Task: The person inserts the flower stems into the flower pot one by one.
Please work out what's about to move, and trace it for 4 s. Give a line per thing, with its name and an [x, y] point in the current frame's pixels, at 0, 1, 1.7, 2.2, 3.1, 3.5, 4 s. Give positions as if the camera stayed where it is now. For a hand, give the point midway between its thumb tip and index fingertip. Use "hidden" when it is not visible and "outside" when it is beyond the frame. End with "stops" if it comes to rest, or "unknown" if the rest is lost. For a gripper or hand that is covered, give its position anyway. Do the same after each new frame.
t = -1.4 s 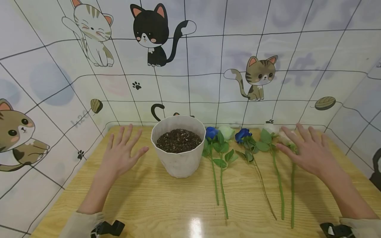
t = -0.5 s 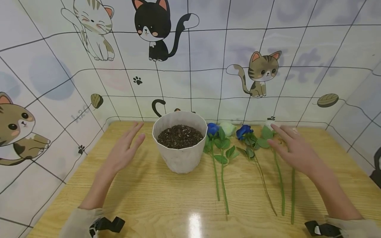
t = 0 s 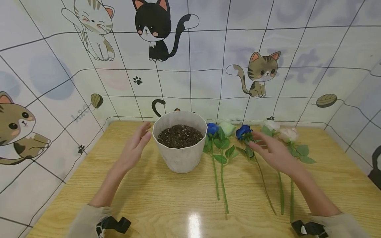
blue rose with green stem: [213, 151] [213, 151] [212, 151] [212, 151] [218, 142] [223, 133] [231, 116]
left hand: [152, 128] [160, 123] stops
right hand: [254, 137] [223, 150] [215, 155] [214, 157] [218, 146] [225, 137] [231, 120]

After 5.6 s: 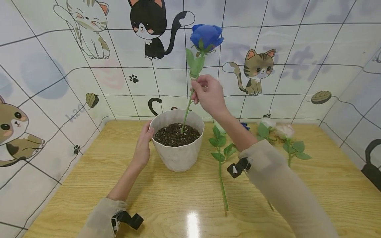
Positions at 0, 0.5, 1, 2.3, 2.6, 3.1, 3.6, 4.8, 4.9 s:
blue rose with green stem: [195, 78] [179, 81] [170, 86] [162, 99] [161, 100] [155, 102] stops
right hand: [194, 83] [179, 86] [170, 91] [164, 105] [163, 104] [158, 107] [159, 106] [181, 101] [185, 101]

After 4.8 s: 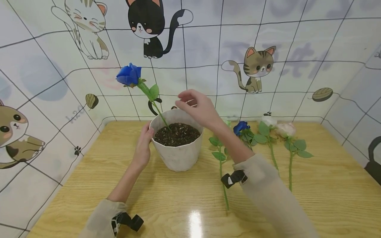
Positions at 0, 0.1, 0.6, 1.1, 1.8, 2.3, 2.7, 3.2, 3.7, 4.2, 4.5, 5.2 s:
pale green rose: [220, 154] [220, 154] [220, 154] [220, 154] [220, 154] [220, 154] [220, 153] [223, 154] [221, 153] [221, 144] [222, 136] [228, 112]
right hand: [180, 100] [184, 100] [206, 102] [222, 114] [229, 138] [225, 152] [225, 159] [224, 163] [226, 162] [225, 154] [226, 147] [231, 126]

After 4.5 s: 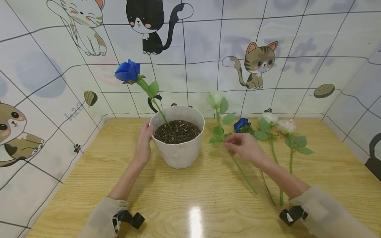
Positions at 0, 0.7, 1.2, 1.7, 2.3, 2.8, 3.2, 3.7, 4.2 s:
pale green rose: [223, 134] [229, 110] [229, 87] [224, 62] [211, 52] [200, 61] [197, 65] [194, 72] [194, 74]
right hand: [227, 144] [232, 124] [228, 102] [220, 78] [205, 69] [193, 78] [191, 83] [190, 89] [190, 91]

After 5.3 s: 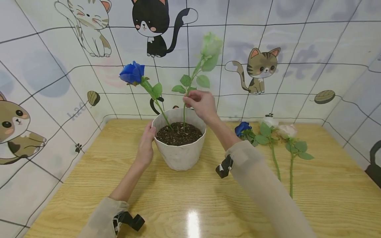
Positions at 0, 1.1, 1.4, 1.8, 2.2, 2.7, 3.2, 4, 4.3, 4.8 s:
right hand: [186, 99] [186, 99] [189, 96] [191, 96] [194, 99] [199, 102] [212, 107] [241, 121] [253, 128] [258, 142]

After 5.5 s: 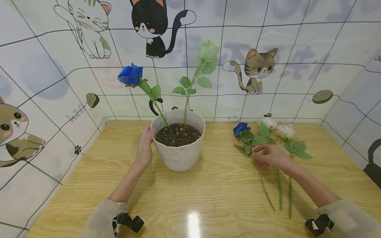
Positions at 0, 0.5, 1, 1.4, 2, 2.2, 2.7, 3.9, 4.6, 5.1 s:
dark blue rose with thin brownish stem: [252, 152] [252, 152] [251, 144] [253, 131] [251, 112] [254, 103] [251, 88] [226, 80] [213, 91] [208, 96]
right hand: [255, 155] [255, 161] [254, 151] [254, 138] [255, 118] [257, 111] [250, 92] [222, 87] [210, 100] [205, 106]

